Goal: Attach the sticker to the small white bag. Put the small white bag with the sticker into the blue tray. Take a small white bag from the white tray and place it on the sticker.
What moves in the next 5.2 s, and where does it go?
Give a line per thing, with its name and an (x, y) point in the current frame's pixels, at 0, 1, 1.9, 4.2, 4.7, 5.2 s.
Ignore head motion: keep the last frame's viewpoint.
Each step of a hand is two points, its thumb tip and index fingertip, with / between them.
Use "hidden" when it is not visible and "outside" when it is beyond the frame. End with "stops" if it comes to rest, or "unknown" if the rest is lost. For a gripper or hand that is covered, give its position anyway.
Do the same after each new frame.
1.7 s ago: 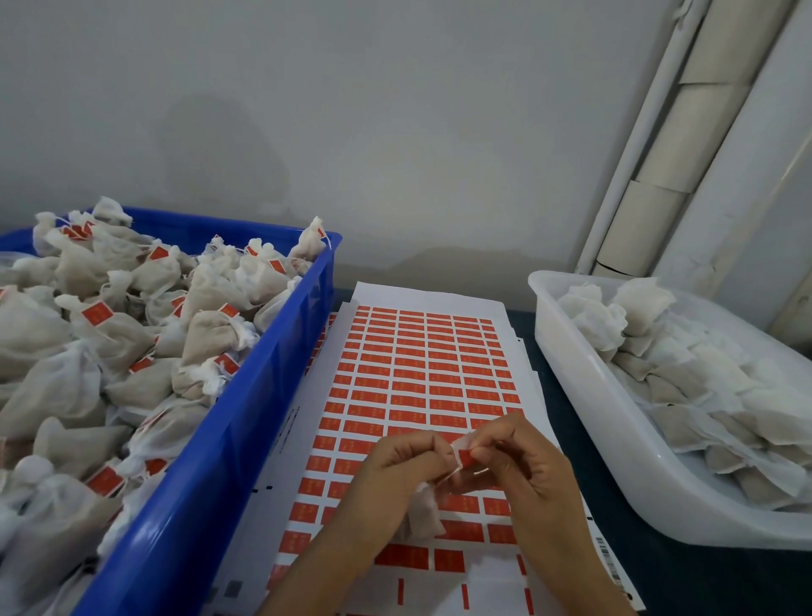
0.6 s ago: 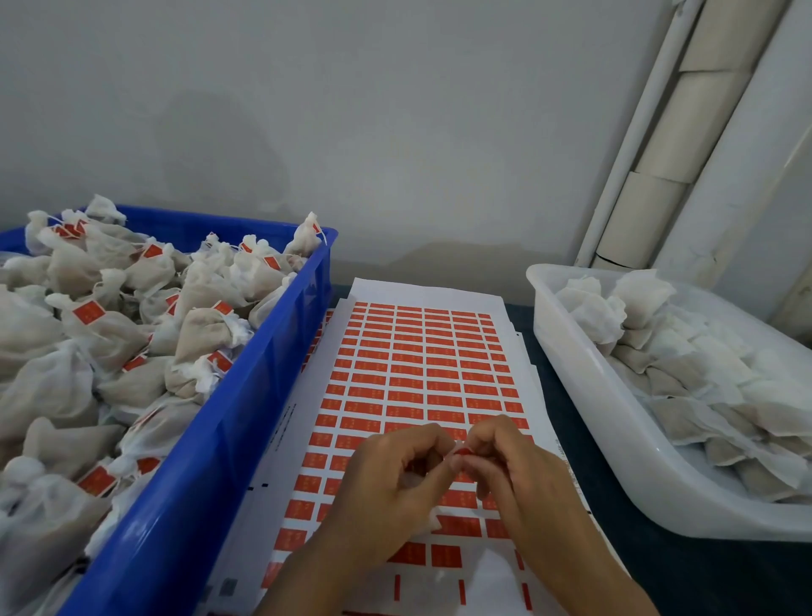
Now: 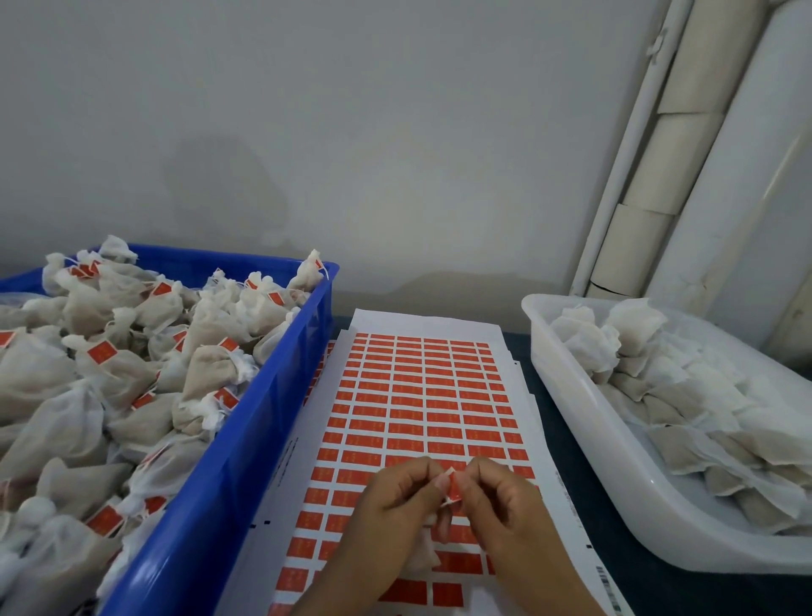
small white drawstring bag: (424, 549) (413, 530) (114, 397) hidden hidden hidden
small white drawstring bag: hidden hidden hidden (591, 392) (594, 380) (598, 367)
folded red sticker: (454, 486) (454, 439) hidden hidden hidden hidden
left hand: (445, 468)/(458, 498) (422, 486)/(412, 472) (143, 362)/(102, 347) unknown
right hand: (451, 470)/(446, 495) (454, 445)/(451, 470) (346, 453)/(319, 458) (597, 386)/(605, 387) unknown

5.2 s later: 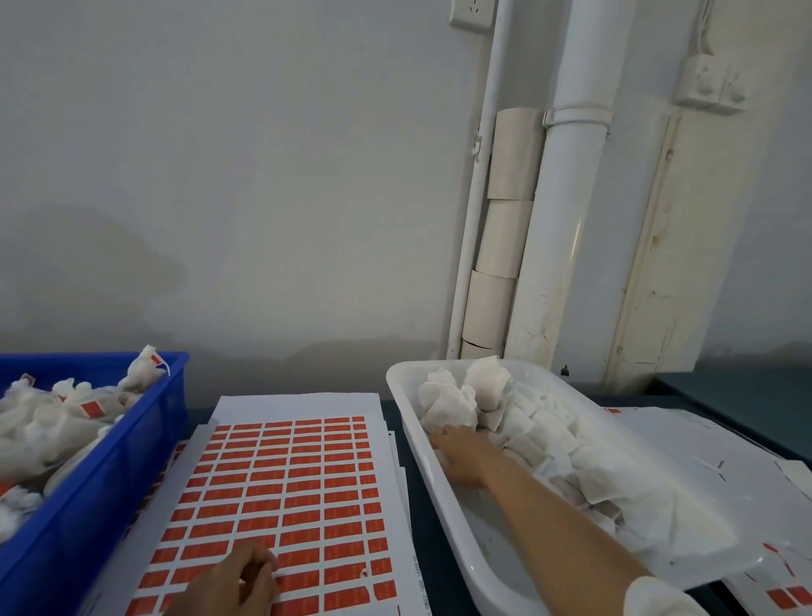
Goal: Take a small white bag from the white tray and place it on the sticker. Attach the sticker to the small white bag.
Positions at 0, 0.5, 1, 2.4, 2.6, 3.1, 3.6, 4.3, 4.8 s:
small white drawstring bag: (453, 433) (454, 420) (372, 412) outside outside outside outside outside (219, 611)

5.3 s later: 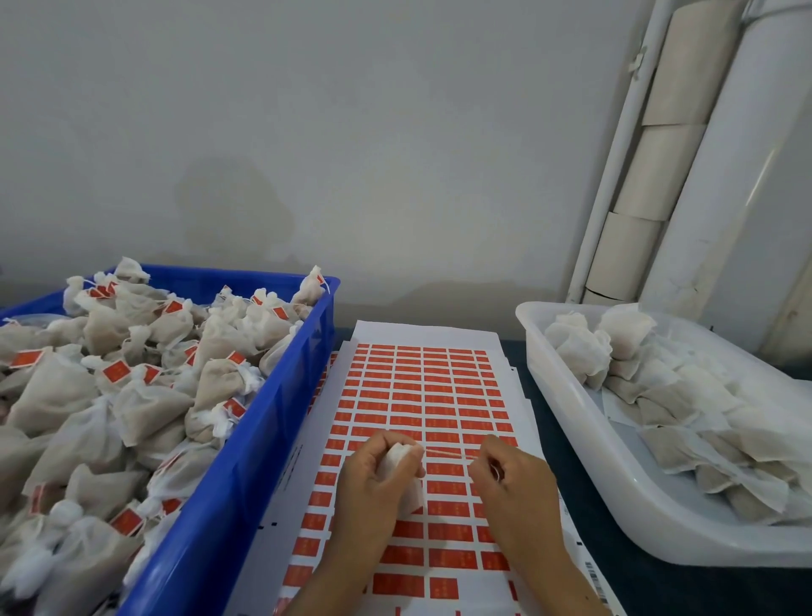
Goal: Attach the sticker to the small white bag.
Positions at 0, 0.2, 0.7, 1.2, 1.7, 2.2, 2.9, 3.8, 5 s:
small white drawstring bag: (405, 480) (410, 483) (400, 488) (425, 467) (424, 491) (422, 518) stops
left hand: (417, 441)/(413, 443) (439, 466)/(420, 449) (410, 443)/(418, 453) (432, 453)/(444, 457) (442, 475)/(458, 472) (437, 473)/(445, 464) (441, 471)/(425, 443) (448, 478)/(434, 453) (433, 473)/(435, 462)
right hand: (462, 451)/(466, 472) (480, 446)/(477, 452) (440, 467)/(440, 481) (410, 503)/(416, 520) (427, 483)/(421, 475) (437, 470)/(434, 470) (453, 465)/(444, 472) (457, 452)/(444, 455) (442, 475)/(439, 470)

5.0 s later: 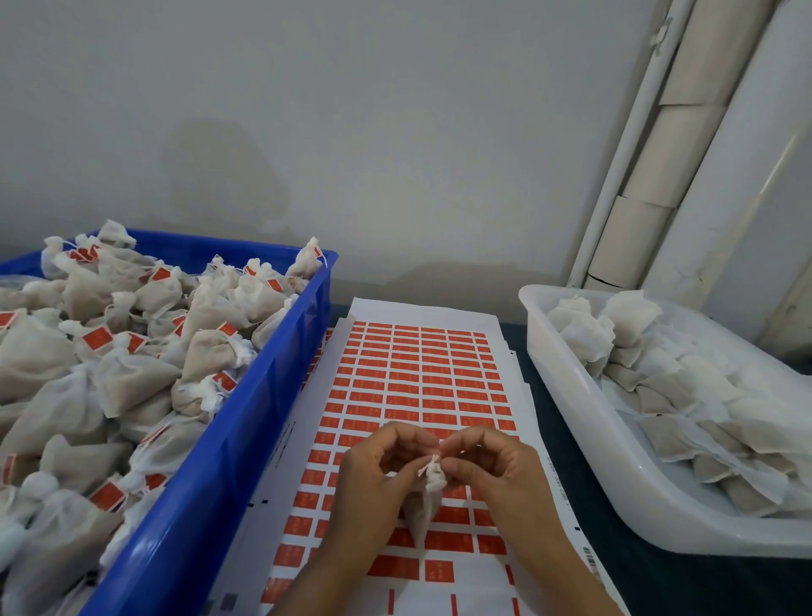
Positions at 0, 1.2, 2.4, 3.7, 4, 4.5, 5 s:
small white drawstring bag: (425, 502) (431, 501) (415, 482) (420, 494) (427, 495) (431, 504) (441, 486)
left hand: (432, 454)/(434, 443) (433, 454)/(440, 451) (422, 435)/(435, 463) (432, 446)/(436, 480) (439, 453)/(444, 483) (446, 461)/(449, 488) (479, 490)/(463, 493)
right hand: (441, 456)/(438, 451) (454, 447)/(444, 443) (467, 432)/(485, 447) (476, 438)/(473, 451) (547, 482)/(540, 463) (553, 499)/(551, 483) (514, 561)/(537, 501)

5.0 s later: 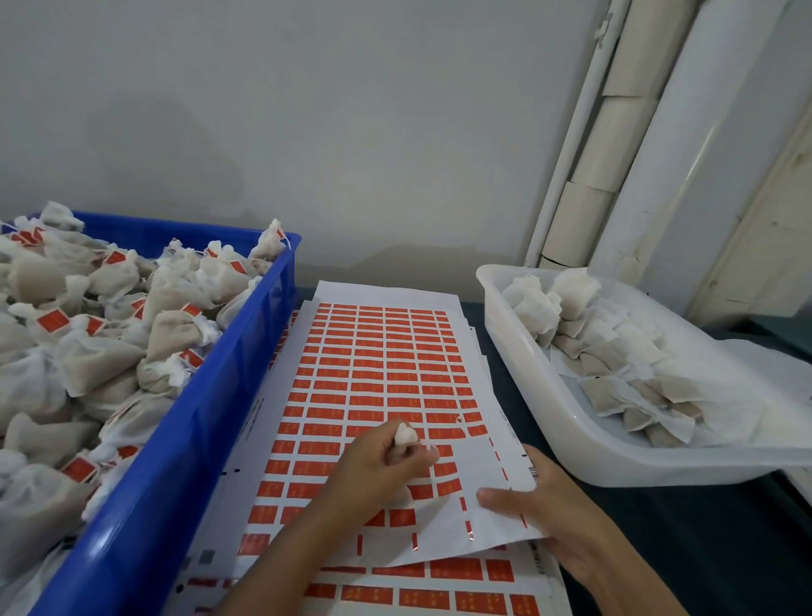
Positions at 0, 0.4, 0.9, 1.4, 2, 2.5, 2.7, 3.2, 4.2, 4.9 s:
small white drawstring bag: (403, 445) (424, 464) (430, 480) (424, 470) (395, 446) (373, 454) (367, 446) (369, 466) (387, 484) (388, 482)
red sticker: (449, 486) (449, 486) hidden hidden (421, 467) (408, 432) (405, 420) (418, 410) (450, 371) (428, 388)
left hand: (437, 445)/(423, 449) (469, 490)/(452, 466) (455, 478)/(453, 476) (453, 469)/(448, 475) (417, 441)/(414, 448) (396, 409)/(387, 417) (394, 406)/(389, 415) (373, 401)/(376, 416) (396, 413)/(406, 425) (401, 412)/(407, 418)
right hand: (468, 503)/(488, 453) (477, 517)/(475, 472) (467, 488)/(492, 449) (460, 491)/(465, 451) (472, 501)/(477, 461) (414, 444)/(436, 408) (386, 432)/(402, 411) (411, 418)/(416, 414) (458, 382)/(444, 377) (435, 399)/(426, 391)

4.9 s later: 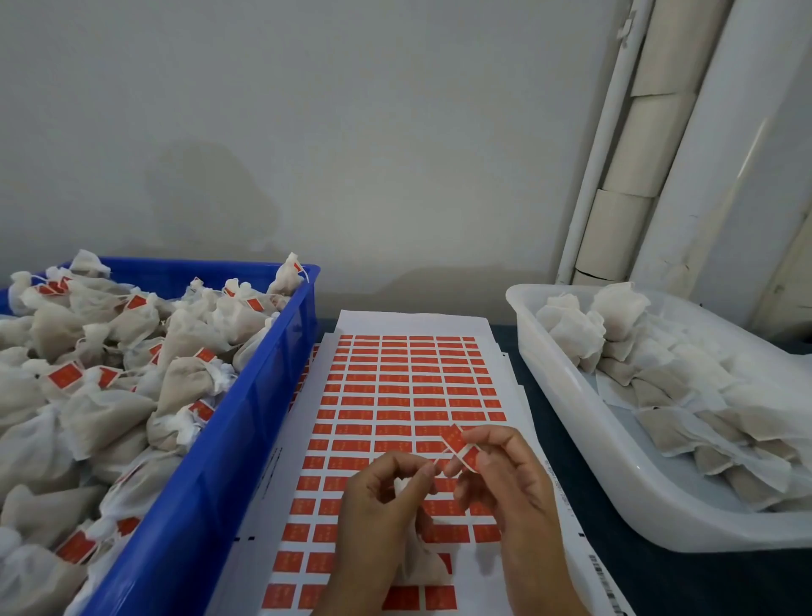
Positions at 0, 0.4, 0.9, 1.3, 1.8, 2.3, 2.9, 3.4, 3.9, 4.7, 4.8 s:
red sticker: (461, 447) (476, 437) (446, 468) (451, 467) (453, 467) (455, 466) (444, 467) (438, 469) (436, 470) (446, 467) (444, 469)
left hand: (431, 464)/(438, 472) (431, 462)/(435, 466) (437, 470)/(445, 476) (443, 472)/(448, 478) (445, 471)/(450, 471) (442, 470)/(450, 469) (440, 466)/(438, 474) (432, 461)/(434, 471) (435, 458)/(430, 472) (420, 446)/(433, 450) (409, 443)/(429, 460)
right hand: (470, 451)/(459, 441) (482, 444)/(480, 440) (449, 455)/(495, 404) (455, 453)/(480, 426) (457, 454)/(479, 432) (456, 456)/(479, 433) (464, 448)/(473, 425) (454, 453)/(449, 467) stops

